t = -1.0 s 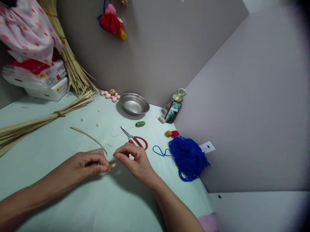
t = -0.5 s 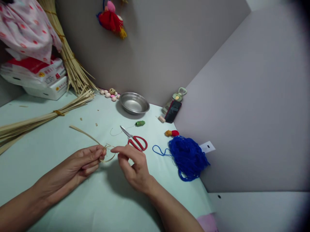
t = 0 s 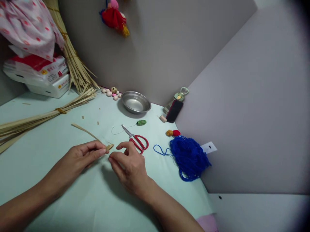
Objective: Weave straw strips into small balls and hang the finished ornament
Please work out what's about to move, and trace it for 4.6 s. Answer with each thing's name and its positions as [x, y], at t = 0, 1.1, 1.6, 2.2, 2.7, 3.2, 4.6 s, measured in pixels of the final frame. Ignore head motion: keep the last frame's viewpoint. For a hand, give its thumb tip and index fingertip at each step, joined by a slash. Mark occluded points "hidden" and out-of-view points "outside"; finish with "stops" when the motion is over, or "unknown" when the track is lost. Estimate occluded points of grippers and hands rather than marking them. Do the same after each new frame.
small woven straw piece: [109, 148] [110, 147] [110, 145] [112, 152] [109, 149] hidden [115, 156]
left hand: [111, 150]/[106, 156] [113, 151]/[108, 157] [113, 151]/[108, 152] [114, 155]/[110, 159] [111, 150]/[107, 156] [114, 175]/[111, 182] unknown
right hand: [110, 159]/[107, 161] [107, 155]/[106, 149] [111, 153]/[108, 146] [112, 154]/[107, 156] [105, 170]/[107, 175] [101, 172]/[109, 179] [95, 184]/[101, 186]

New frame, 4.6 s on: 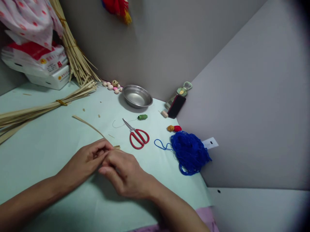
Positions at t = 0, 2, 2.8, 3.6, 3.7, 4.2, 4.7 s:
small woven straw piece: [116, 148] [110, 160] [107, 145] [111, 140] [112, 144] [120, 156] [110, 139]
right hand: [96, 173]/[102, 176] [109, 155]/[118, 157] [116, 146]/[109, 141] [104, 165]/[108, 169] [101, 171]/[107, 173] [119, 141]/[122, 144] [111, 148]/[108, 143]

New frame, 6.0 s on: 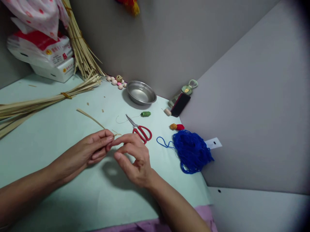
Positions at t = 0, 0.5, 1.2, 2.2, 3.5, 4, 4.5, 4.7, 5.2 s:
small woven straw piece: [117, 136] [120, 141] hidden [118, 144] [119, 139] [116, 136] [117, 136] [117, 136] [116, 138]
left hand: [118, 136]/[112, 144] [120, 141]/[116, 149] [124, 161]/[117, 164] [120, 142]/[119, 148] [118, 139]/[115, 143] [116, 138]/[115, 141] [116, 138]/[114, 140] [116, 139]/[114, 140] [119, 140]/[113, 143]
right hand: [114, 155]/[115, 162] [121, 147]/[125, 158] [113, 158]/[120, 169] [119, 144]/[121, 145] [123, 143]/[118, 142] [119, 143]/[113, 134] [119, 142]/[115, 143] [117, 143]/[112, 137] [118, 145]/[113, 147]

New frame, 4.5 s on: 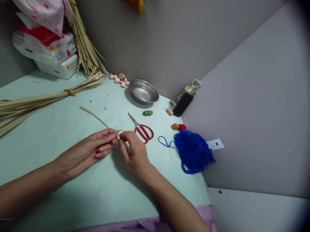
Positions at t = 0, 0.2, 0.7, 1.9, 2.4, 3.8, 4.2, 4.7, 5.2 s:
small woven straw piece: [119, 134] [119, 134] [118, 136] [116, 134] [116, 133] [114, 148] [116, 149] [116, 135] [124, 157]
left hand: [118, 136]/[116, 138] [118, 137]/[116, 138] [121, 138]/[115, 141] [115, 132]/[116, 139] [117, 135]/[117, 137] [113, 144]/[108, 150] [115, 143]/[109, 149] [114, 133]/[111, 139] [122, 153]/[117, 160]
right hand: [121, 140]/[117, 141] [119, 141]/[114, 135] [120, 143]/[115, 145] [112, 141]/[114, 139] [110, 142]/[112, 144] [113, 150]/[112, 153] [119, 146]/[124, 149] [106, 144]/[111, 143] [121, 136]/[125, 142]

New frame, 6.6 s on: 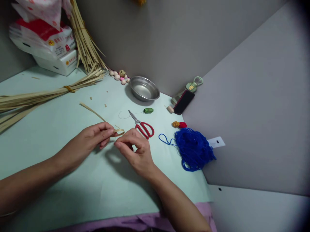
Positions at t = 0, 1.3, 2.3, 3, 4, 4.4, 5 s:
small woven straw piece: [119, 132] [117, 130] [127, 149] [120, 135] [123, 138] [120, 130] [122, 131]
left hand: [117, 129]/[112, 138] [117, 132]/[111, 136] [127, 148]/[121, 158] [119, 133]/[115, 140] [122, 137]/[122, 139] [119, 131]/[118, 138] [122, 133]/[122, 139]
right hand: [113, 143]/[114, 148] [118, 137]/[115, 129] [141, 120]/[143, 131] [120, 137]/[125, 132] [120, 138]/[125, 144] [125, 134]/[124, 132] [117, 135]/[119, 139]

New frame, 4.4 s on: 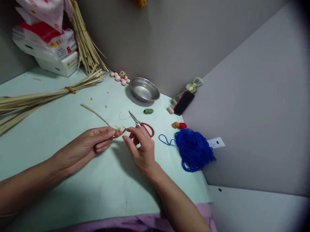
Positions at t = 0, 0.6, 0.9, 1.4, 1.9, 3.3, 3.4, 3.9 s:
small woven straw piece: [120, 131] [122, 132] [121, 131] [119, 135] [126, 149] [122, 132] [122, 132] [119, 137]
left hand: [119, 131]/[118, 138] [122, 134]/[122, 139] [120, 133]/[117, 137] [118, 136]/[114, 143] [124, 148]/[122, 155] [123, 134]/[120, 141] [122, 134]/[120, 142] [122, 137]/[116, 144]
right hand: [125, 135]/[124, 133] [117, 136]/[119, 139] [120, 137]/[126, 140] [110, 145]/[116, 149] [122, 136]/[126, 140] [116, 138]/[118, 139] [117, 137]/[119, 139] [119, 143]/[121, 148]

